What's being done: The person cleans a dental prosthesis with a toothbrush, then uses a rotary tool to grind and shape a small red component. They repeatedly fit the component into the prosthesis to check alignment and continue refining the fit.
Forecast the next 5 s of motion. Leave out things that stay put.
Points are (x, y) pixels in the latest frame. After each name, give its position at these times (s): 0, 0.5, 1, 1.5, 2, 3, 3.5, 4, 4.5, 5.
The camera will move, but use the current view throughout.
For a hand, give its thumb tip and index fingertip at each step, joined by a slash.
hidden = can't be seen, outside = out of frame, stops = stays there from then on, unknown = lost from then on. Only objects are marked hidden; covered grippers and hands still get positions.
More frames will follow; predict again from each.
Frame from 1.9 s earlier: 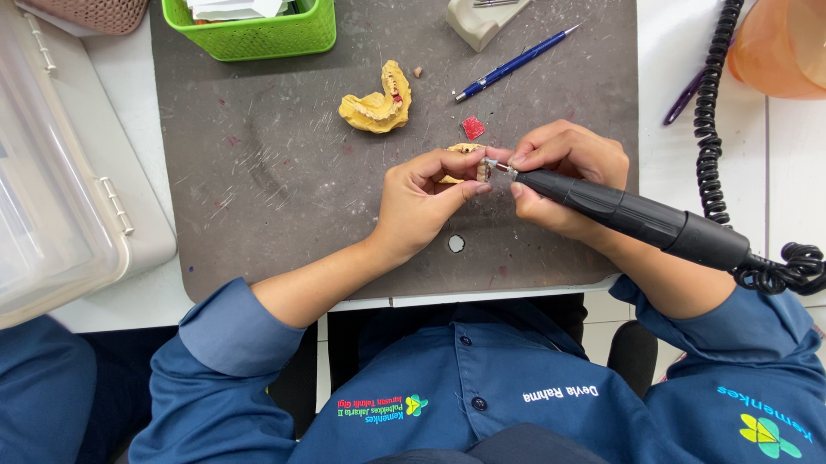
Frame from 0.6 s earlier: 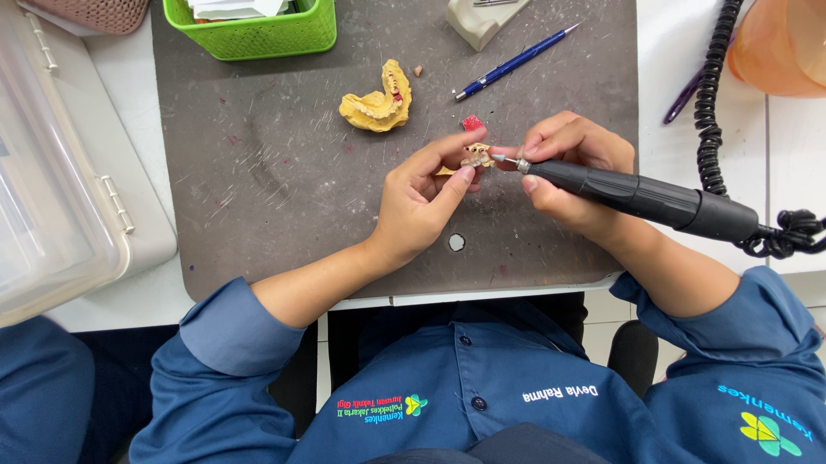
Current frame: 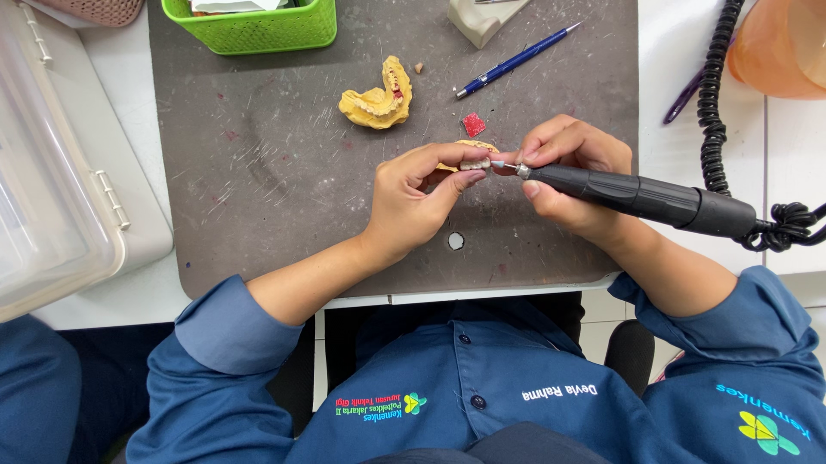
black rotary handpiece: (638, 196) (637, 197) (638, 199) (637, 199) (633, 202) (627, 212) stops

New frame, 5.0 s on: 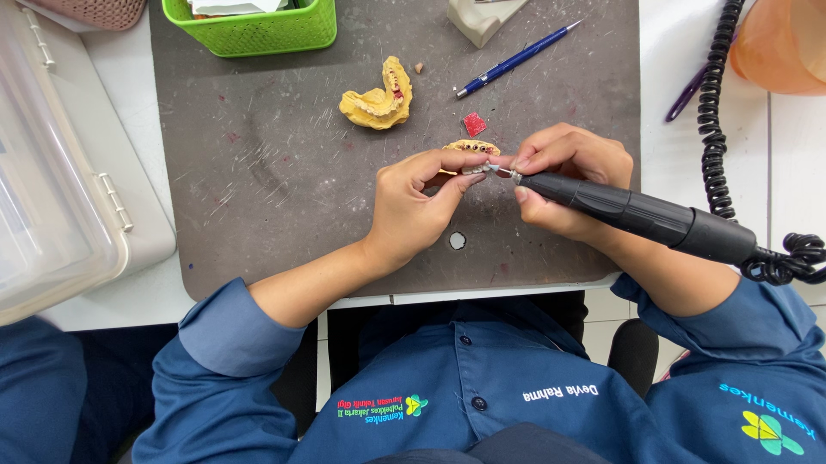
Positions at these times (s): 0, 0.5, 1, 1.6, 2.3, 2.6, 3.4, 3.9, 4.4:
black rotary handpiece: (635, 213) (636, 212) (634, 215) (630, 215) (666, 168) (658, 178) (713, 125) (647, 28) outside
small dental bridge: (476, 169) (476, 168) (477, 171) (478, 172) (481, 159) (491, 149) (497, 134) (465, 81) outside
left hand: (471, 173)/(481, 156) (472, 173)/(483, 156) (469, 180)/(477, 161) (472, 177)/(476, 158) (477, 166)/(474, 151) (487, 157)/(486, 142) (497, 144)/(490, 138) (462, 86)/(461, 81) outside
right hand: (515, 186)/(527, 166) (516, 185)/(528, 166) (512, 187)/(524, 169) (511, 181)/(525, 164) (553, 148)/(560, 130) (545, 164)/(549, 146) (612, 86)/(608, 96) (575, 50)/(575, 47) outside

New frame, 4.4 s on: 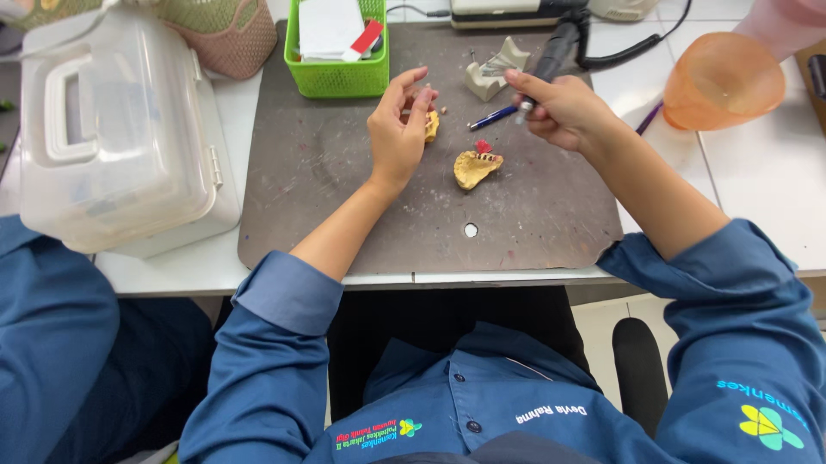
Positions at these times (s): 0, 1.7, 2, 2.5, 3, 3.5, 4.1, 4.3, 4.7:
black rotary handpiece: (549, 64) (503, 64) stops
purple toothbrush: (653, 113) (653, 113) (653, 113) (647, 117) (642, 120) (776, 102) (788, 142) (772, 145) (743, 165)
small dental bridge: (425, 90) (439, 100) (451, 110) (416, 94) (400, 100) (414, 113) (481, 173) (499, 238) (505, 194)
left hand: (428, 91)/(423, 70) (445, 105)/(440, 79) (457, 114)/(456, 100) (415, 93)/(417, 72) (411, 103)/(398, 88) (414, 109)/(409, 98) (475, 177)/(485, 170) (494, 234)/(505, 228) (503, 206)/(505, 196)
right hand: (515, 74)/(518, 92) outside (607, 35)/(619, 45) (628, 115)/(633, 110) (660, 146)/(666, 146) (804, 109)/(804, 100) (809, 179)/(816, 161) (794, 191)/(799, 170) (745, 215)/(757, 184)

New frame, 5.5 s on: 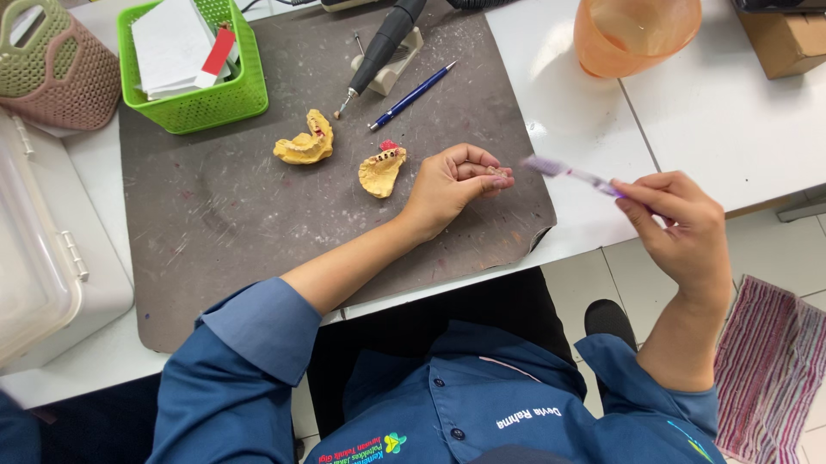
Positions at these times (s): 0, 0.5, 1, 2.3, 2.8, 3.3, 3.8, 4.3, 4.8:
purple toothbrush: (596, 184) (568, 195) (581, 199) (583, 141) stops
small dental bridge: (501, 173) (500, 186) (500, 186) (393, 137) (393, 168) (395, 174) (394, 176) (387, 169) (384, 154)
left hand: (493, 178)/(493, 169) (499, 185)/(499, 179) (498, 188)/(496, 181) (339, 125)/(364, 119) (386, 185)/(388, 158) (385, 185)/(387, 167) (384, 191)/(385, 175) (381, 181)/(382, 169) (373, 167)/(372, 144)
right hand: (615, 196)/(615, 178) (595, 210)/(593, 196) (603, 214)/(599, 194) (401, 134)/(396, 114) (403, 174)/(397, 147) (399, 179)/(393, 140) (403, 180)/(419, 173) (400, 179)/(391, 161) (400, 161)/(395, 149)

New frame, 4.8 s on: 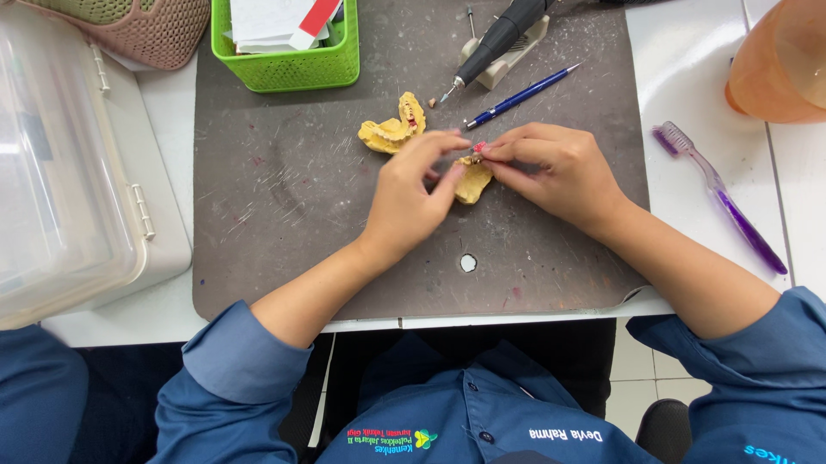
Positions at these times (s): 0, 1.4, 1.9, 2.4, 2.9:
small dental bridge: (474, 157) (476, 161) (488, 167) (488, 175) (480, 155)
left hand: (459, 169)/(462, 143) (468, 172)/(466, 151) (484, 183)/(480, 136) (477, 190)/(479, 143) (473, 159)/(482, 145)
right hand: (489, 167)/(487, 154) (486, 171)/(485, 142) (496, 175)/(496, 150) (495, 180)/(505, 147) (510, 172)/(501, 127)

